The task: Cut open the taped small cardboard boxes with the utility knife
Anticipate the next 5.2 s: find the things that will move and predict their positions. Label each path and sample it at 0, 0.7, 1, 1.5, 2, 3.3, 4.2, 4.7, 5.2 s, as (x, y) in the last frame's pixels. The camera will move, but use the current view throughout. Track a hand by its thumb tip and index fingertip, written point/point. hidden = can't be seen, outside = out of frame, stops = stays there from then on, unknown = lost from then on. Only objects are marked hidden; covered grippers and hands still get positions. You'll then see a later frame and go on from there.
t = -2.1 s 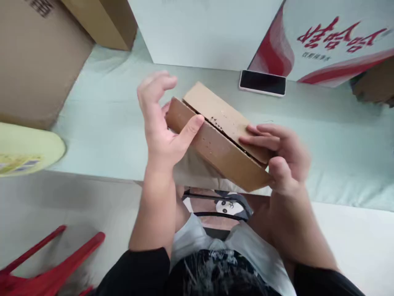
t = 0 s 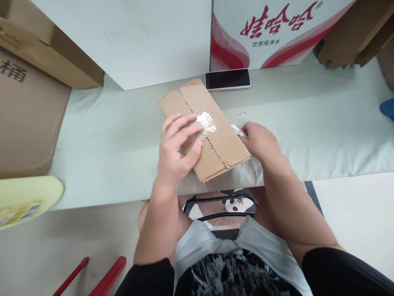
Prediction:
small taped cardboard box: (204, 132) (205, 130) (207, 130) (218, 135) (220, 137) (216, 136) (218, 136) stops
white utility knife: (239, 132) (319, 104) (323, 108) (296, 133) (287, 146) (277, 153) (291, 155) (296, 155) (297, 132)
left hand: (199, 141)/(203, 129) (199, 141)/(203, 129) (204, 146)/(208, 136) (217, 156)/(224, 145) (217, 154)/(225, 146) (217, 153)/(220, 140) stops
right hand: (240, 137)/(240, 136) (329, 96)/(313, 84) (342, 99)/(318, 93) (306, 102)/(270, 134) (254, 133)/(242, 133) (237, 141)/(238, 151) (250, 145)/(252, 160) (258, 144)/(253, 154) (327, 121)/(295, 131)

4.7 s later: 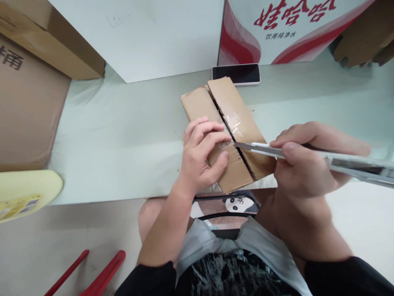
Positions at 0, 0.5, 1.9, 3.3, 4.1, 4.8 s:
small taped cardboard box: (228, 134) (229, 133) (179, 125) (204, 107) (212, 113) (213, 113)
white utility knife: (320, 159) (325, 134) (236, 132) stops
left hand: (226, 152)/(230, 141) (225, 151)/(227, 142) (152, 130)/(133, 122) (159, 132)/(147, 124) (196, 149)/(186, 132) (178, 143)/(177, 139)
right hand: (274, 145)/(265, 156) (363, 122)/(319, 132) (241, 146)/(234, 143) (251, 133)/(253, 98) (243, 140)/(248, 122) (241, 134)/(245, 105)

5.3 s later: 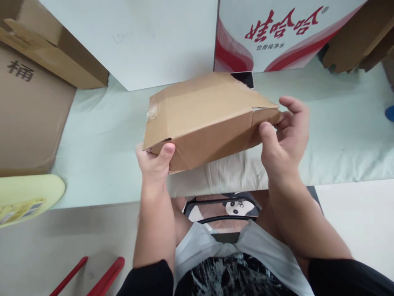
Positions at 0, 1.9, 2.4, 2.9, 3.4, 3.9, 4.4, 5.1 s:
small taped cardboard box: (208, 120) hidden (226, 179) (217, 160) (210, 102) outside outside hidden

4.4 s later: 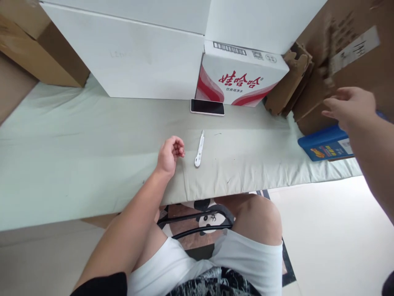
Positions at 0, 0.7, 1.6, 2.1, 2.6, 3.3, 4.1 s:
small cardboard box with notched flaps: (43, 51) (43, 51) (36, 51) (141, 151) (162, 148) (173, 149) (176, 157)
left hand: (176, 137)/(182, 145) (105, 143)/(115, 156) (49, 147)/(56, 156) (3, 147)/(26, 134) (80, 137)/(77, 133) (102, 136)/(129, 142) (147, 134)/(143, 125)
right hand: (323, 100)/(330, 93) (226, 80)/(220, 73) (6, 53)/(12, 61) (190, 182)/(167, 185) (209, 174)/(201, 161) (210, 161)/(222, 137) (209, 171)/(199, 163)

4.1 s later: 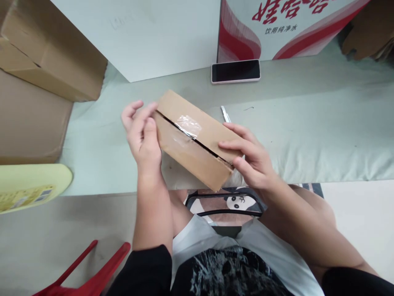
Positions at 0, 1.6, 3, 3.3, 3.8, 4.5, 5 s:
small cardboard box with notched flaps: (194, 140) (214, 136) (212, 137) (216, 137) (223, 144) stops
white utility knife: (227, 117) hidden (292, 123) (312, 121) (291, 147) (280, 155) (271, 157)
left hand: (153, 118)/(150, 106) (174, 129)/(172, 135) (193, 142)/(204, 132) (196, 141)/(207, 133) (208, 150)/(218, 137) stops
right hand: (229, 160)/(217, 149) (231, 150)/(220, 124) (281, 112)/(276, 112) (341, 97)/(291, 108) (261, 133)/(243, 128) (243, 143)/(229, 132) (235, 145)/(224, 138)

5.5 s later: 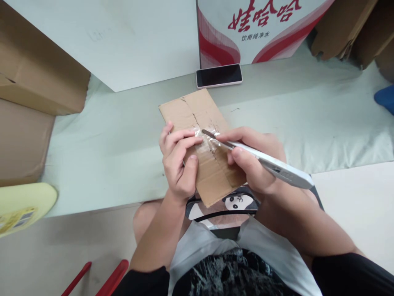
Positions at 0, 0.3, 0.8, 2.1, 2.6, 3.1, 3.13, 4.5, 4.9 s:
white utility knife: (260, 158) (274, 164) (275, 165) (271, 165) (272, 164) (267, 161) stops
right hand: (225, 149)/(213, 145) (233, 152)/(220, 152) (233, 152)/(228, 157) (232, 153)/(228, 157) (233, 152)/(228, 155) (231, 150)/(225, 151) stops

